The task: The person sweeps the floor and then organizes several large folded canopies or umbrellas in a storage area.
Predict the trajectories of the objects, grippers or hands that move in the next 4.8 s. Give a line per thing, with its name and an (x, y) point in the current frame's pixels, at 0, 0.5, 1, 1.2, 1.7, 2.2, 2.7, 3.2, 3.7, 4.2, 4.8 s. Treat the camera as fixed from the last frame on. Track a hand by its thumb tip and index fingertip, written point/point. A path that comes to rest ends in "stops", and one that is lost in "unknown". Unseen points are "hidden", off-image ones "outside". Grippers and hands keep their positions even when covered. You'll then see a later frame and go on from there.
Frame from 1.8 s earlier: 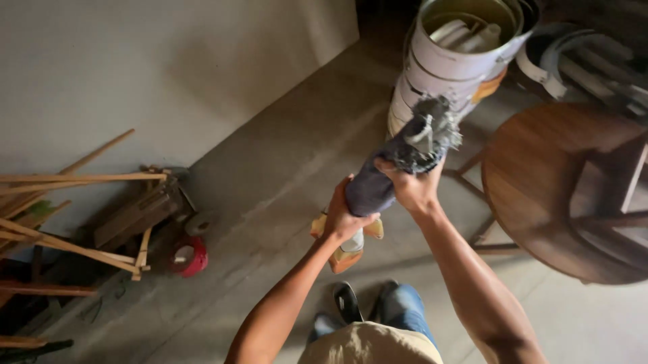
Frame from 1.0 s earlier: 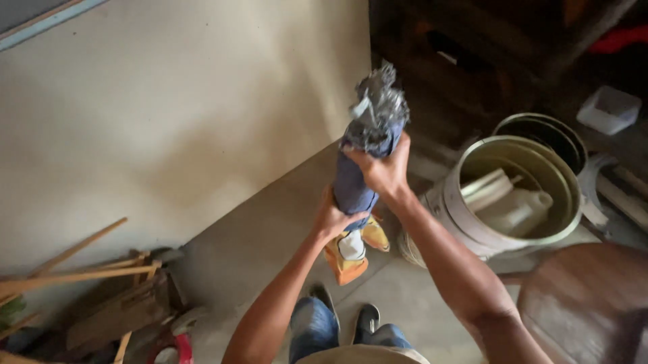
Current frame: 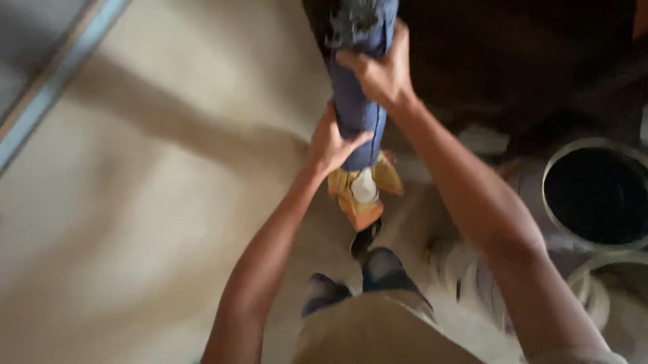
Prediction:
folded umbrella in blue sleeve with flared yellow-orange end: (358, 116) (369, 114) (385, 106) (388, 111) (419, 112) (340, 78) (340, 78) hidden hidden hidden hidden
left hand: (372, 133)/(339, 92) (375, 128)/(353, 94) (387, 116)/(367, 81) (380, 109)/(362, 81) (411, 123)/(403, 107) (503, 251)/(503, 229) outside outside outside outside outside
right hand: (342, 46)/(358, 15) (358, 59)/(366, 36) (377, 48)/(387, 24) (376, 50)/(385, 23) (408, 89)/(476, 63) (532, 259)/(559, 253) outside outside outside outside outside

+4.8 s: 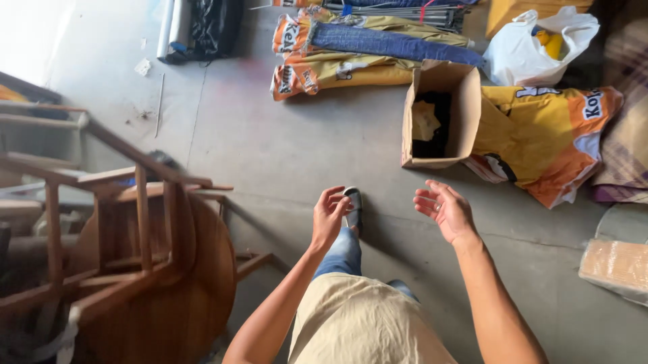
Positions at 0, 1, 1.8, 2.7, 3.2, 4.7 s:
folded umbrella in long blue sleeve with short orange end: (380, 42) (380, 42) (380, 42) (415, 14) outside outside
left hand: (347, 198)/(344, 187) (396, 10)/(392, 4) (383, 58)/(394, 35) (373, 30)/(380, 5) outside outside
right hand: (434, 185)/(427, 185) (427, 29)/(422, 36) (429, 49)/(426, 70) (436, 5)/(436, 10) outside outside

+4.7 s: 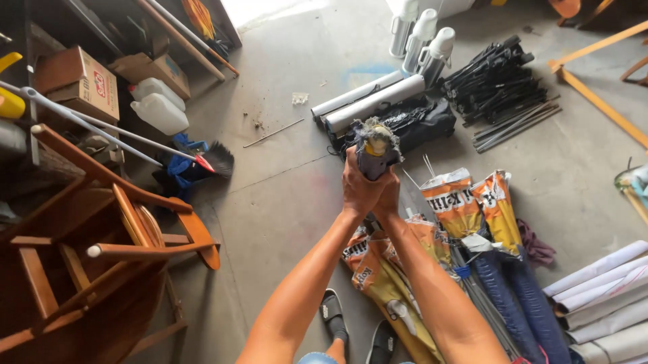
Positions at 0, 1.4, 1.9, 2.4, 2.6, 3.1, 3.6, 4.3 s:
folded umbrella in long blue sleeve with short orange end: (375, 162) (381, 256) (291, 273) outside outside outside outside outside
left hand: (392, 167)/(363, 146) (248, 297)/(260, 275) outside outside outside outside outside outside
right hand: (359, 176)/(376, 161) (588, 205)/(553, 185) (338, 229)/(312, 217) outside outside outside outside outside

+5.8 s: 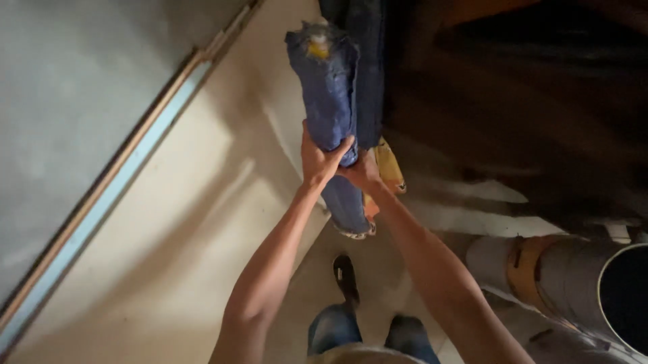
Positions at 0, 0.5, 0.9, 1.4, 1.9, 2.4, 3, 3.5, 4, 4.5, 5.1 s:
folded umbrella in long blue sleeve with short orange end: (335, 136) (338, 127) (336, 109) (336, 110) (336, 110) (336, 110) hidden hidden hidden hidden hidden
left hand: (352, 138)/(320, 117) (353, 134)/(328, 109) (353, 118)/(324, 90) (345, 144)/(331, 129) (476, 227)/(479, 211) outside outside outside outside outside outside
right hand: (329, 171)/(338, 145) (331, 164)/(354, 135) (334, 133)/(356, 117) (358, 152)/(368, 145) (507, 264)/(502, 250) outside outside outside outside outside outside

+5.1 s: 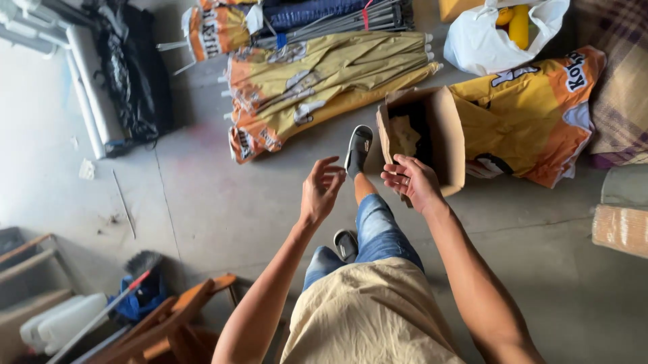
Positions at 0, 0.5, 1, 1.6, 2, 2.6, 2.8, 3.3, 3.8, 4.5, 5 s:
folded yellow umbrella with white cap: (329, 53) (329, 53) (329, 53) (347, 62) (350, 47) outside outside outside outside outside outside
left hand: (342, 173)/(336, 158) (340, 94)/(335, 85) (350, 78)/(349, 68) (349, 64)/(347, 50) (344, 60)/(340, 26) outside outside (554, 5)/(560, 6) outside outside outside
right hand: (402, 158)/(394, 159) (383, 81)/(381, 86) (387, 73)/(391, 76) (403, 39)/(407, 48) (411, 13)/(411, 21) outside outside (456, 43)/(506, 28) (508, 243)/(558, 271) outside outside

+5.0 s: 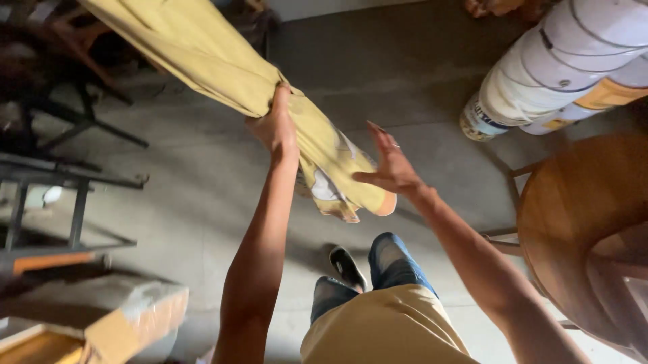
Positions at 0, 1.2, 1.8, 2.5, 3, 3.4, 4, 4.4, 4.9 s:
folded yellow umbrella with white cap: (273, 101) outside outside outside outside outside outside outside outside
left hand: (282, 84)/(271, 83) outside outside outside outside outside outside outside outside
right hand: (354, 178)/(371, 121) outside outside outside outside outside outside outside outside

